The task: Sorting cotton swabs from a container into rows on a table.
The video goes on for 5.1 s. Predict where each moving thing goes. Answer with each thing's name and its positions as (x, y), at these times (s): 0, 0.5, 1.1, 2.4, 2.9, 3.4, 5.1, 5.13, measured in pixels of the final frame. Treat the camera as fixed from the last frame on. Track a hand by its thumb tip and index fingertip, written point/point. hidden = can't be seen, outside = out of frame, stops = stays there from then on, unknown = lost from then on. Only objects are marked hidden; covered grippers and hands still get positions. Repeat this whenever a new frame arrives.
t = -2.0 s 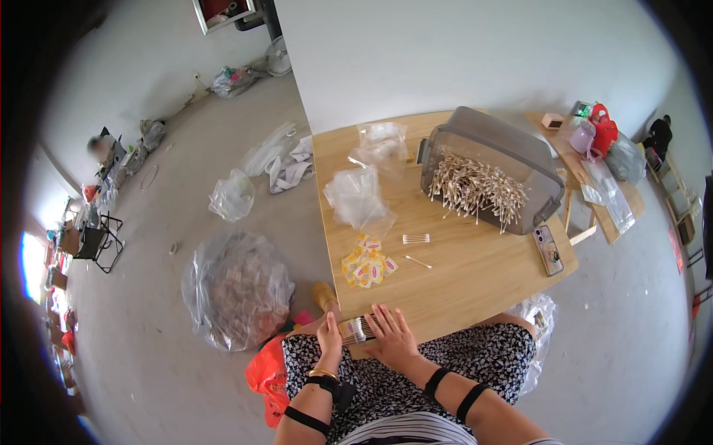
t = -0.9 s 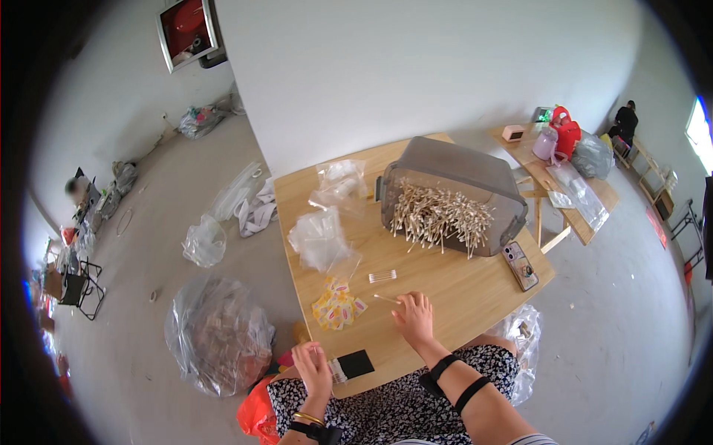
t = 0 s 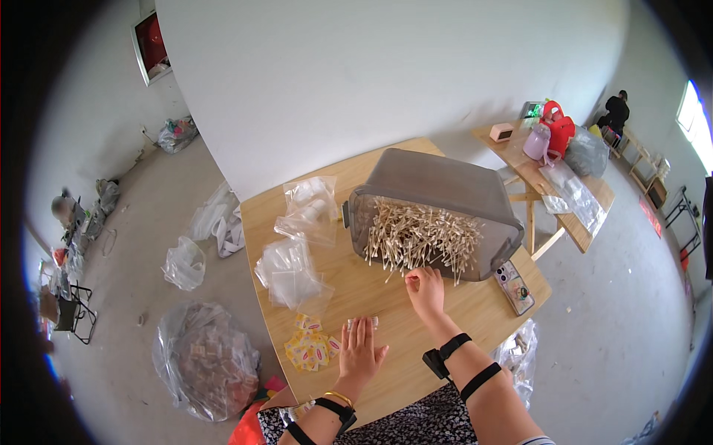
row of cotton swabs: (363, 323) (372, 331) (378, 355) (384, 355) (383, 355) (386, 347) (380, 357) (380, 358)
small bunch of cotton swabs: hidden (397, 260) (377, 300) hidden hidden hidden hidden hidden
left hand: (385, 346)/(366, 319) (389, 355)/(366, 326) (398, 382)/(375, 353) (390, 359)/(370, 330) (384, 364)/(369, 338) (388, 363)/(371, 331) (394, 379)/(369, 351) (393, 379)/(369, 351)
right hand: (409, 280)/(410, 278) (391, 260)/(400, 258) (390, 306)/(394, 304) (405, 344)/(400, 338) (404, 344)/(400, 338) (403, 345)/(399, 337) (403, 309)/(401, 297) (403, 310)/(402, 297)

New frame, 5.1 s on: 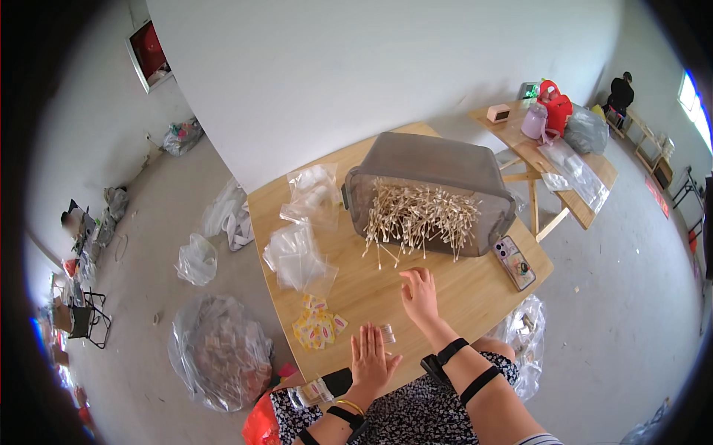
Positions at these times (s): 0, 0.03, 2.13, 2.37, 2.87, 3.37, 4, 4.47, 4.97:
left hand: (400, 356)/(375, 329) (399, 356)/(375, 329) (385, 351)/(371, 325) stops
right hand: (406, 286)/(404, 274) (407, 287)/(405, 275) (380, 263)/(392, 250) (384, 262)/(391, 259) (386, 322)/(383, 319) (391, 318)/(388, 315) (388, 321)/(385, 317) (390, 321)/(387, 317) (394, 325)/(390, 317)

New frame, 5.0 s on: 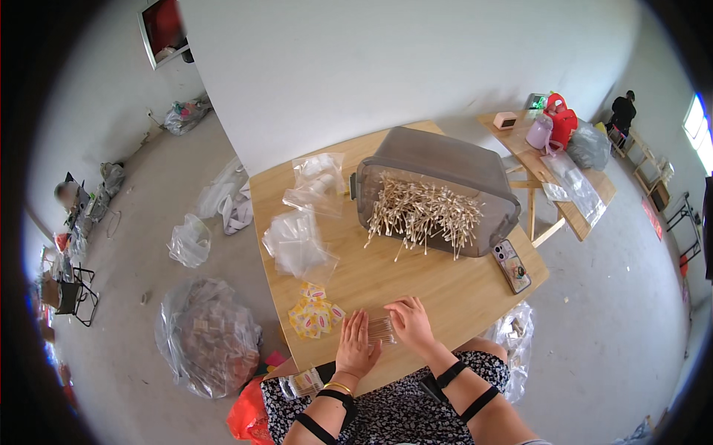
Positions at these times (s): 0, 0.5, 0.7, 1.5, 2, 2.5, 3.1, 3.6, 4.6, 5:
small clear labeled swab packet: (301, 384) (301, 384) (301, 384) (301, 384) (301, 384) (311, 378) (321, 371) (319, 374) stops
row of cotton swabs: (380, 330) (378, 332) (369, 333) (377, 334) (372, 334) (373, 337) (335, 370) hidden hidden hidden
left hand: (379, 342)/(365, 313) (375, 344)/(350, 316) (379, 344)/(351, 315) unknown
right hand: (390, 318)/(386, 311) (384, 351)/(399, 312) (371, 352)/(379, 316) (382, 344)/(384, 311) (373, 351)/(382, 316) (365, 356)/(375, 321) (339, 384)/(338, 353) (336, 386)/(343, 351) (336, 370)/(328, 363) (337, 355)/(334, 347)

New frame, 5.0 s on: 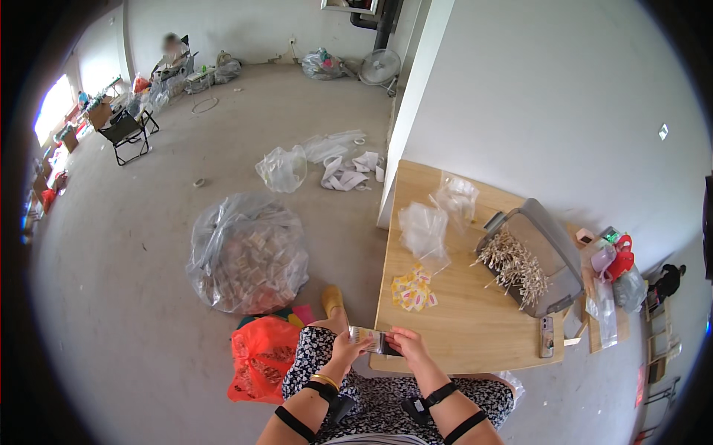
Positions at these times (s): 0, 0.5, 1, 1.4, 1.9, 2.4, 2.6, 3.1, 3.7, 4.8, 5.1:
small clear labeled swab packet: (367, 339) (362, 339) (333, 339) (399, 369) (460, 387) (480, 393) (478, 391) (465, 367) (455, 361) (421, 359) (417, 365)
left hand: (371, 337)/(365, 335) (367, 337)/(362, 335) (332, 342)/(330, 333) (389, 370)/(390, 354) (441, 374)/(445, 363) (459, 368)/(458, 359) (458, 362)/(457, 355) (450, 347)/(447, 340) (441, 345)/(438, 342) (418, 355)/(406, 355) (418, 362)/(405, 358)
right hand: (392, 335)/(390, 328) (377, 344)/(375, 340) (353, 348)/(357, 343) (412, 365)/(412, 359) (464, 373)/(459, 361) (482, 366)/(477, 361) (481, 363)/(477, 359) (463, 350)/(461, 345) (454, 349)/(456, 344) (420, 353)/(424, 357) (417, 362)/(423, 364)

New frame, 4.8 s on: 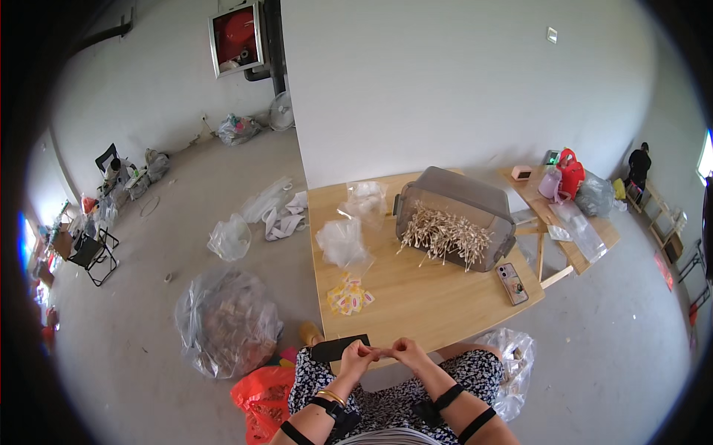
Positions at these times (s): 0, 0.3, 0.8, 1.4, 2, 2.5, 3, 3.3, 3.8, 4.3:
small clear labeled swab packet: (380, 354) (380, 361) (374, 352) (378, 339) (378, 346) (378, 346) (376, 349) (367, 351) (383, 357) (400, 361)
left hand: (379, 351)/(368, 355) (383, 358)/(370, 358) (385, 363)/(377, 351) (363, 355)/(367, 349) (365, 363)/(367, 360) (364, 360)/(366, 357) (365, 360)/(365, 355) (369, 359)/(356, 332) (383, 349)/(380, 343) (385, 343)/(386, 343)
right hand: (382, 349)/(390, 351) (383, 358)/(394, 359) (384, 341)/(386, 341) (395, 344)/(394, 333) (398, 347)/(391, 330) (397, 349)/(393, 333) (390, 343)/(389, 331) (388, 346)/(386, 337) (397, 351)/(401, 346) (416, 354)/(423, 350)

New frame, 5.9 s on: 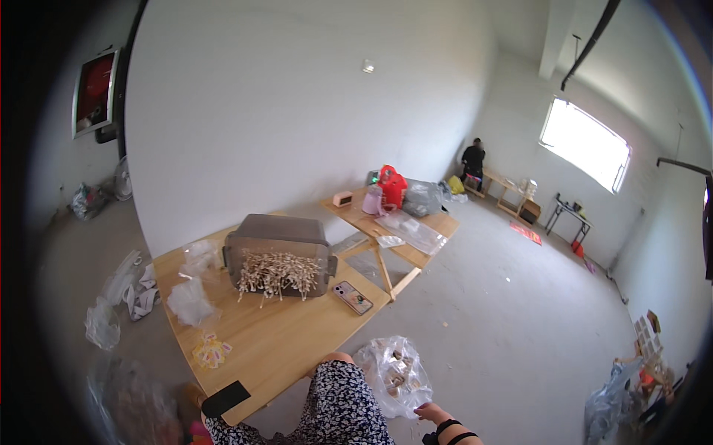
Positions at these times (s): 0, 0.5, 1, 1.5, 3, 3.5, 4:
right hand: (409, 410)/(415, 411) (407, 406)/(412, 406) (409, 407)/(413, 408) (406, 408)/(410, 409) (402, 415)/(405, 416) (403, 412)/(407, 413) (351, 341)/(352, 342)

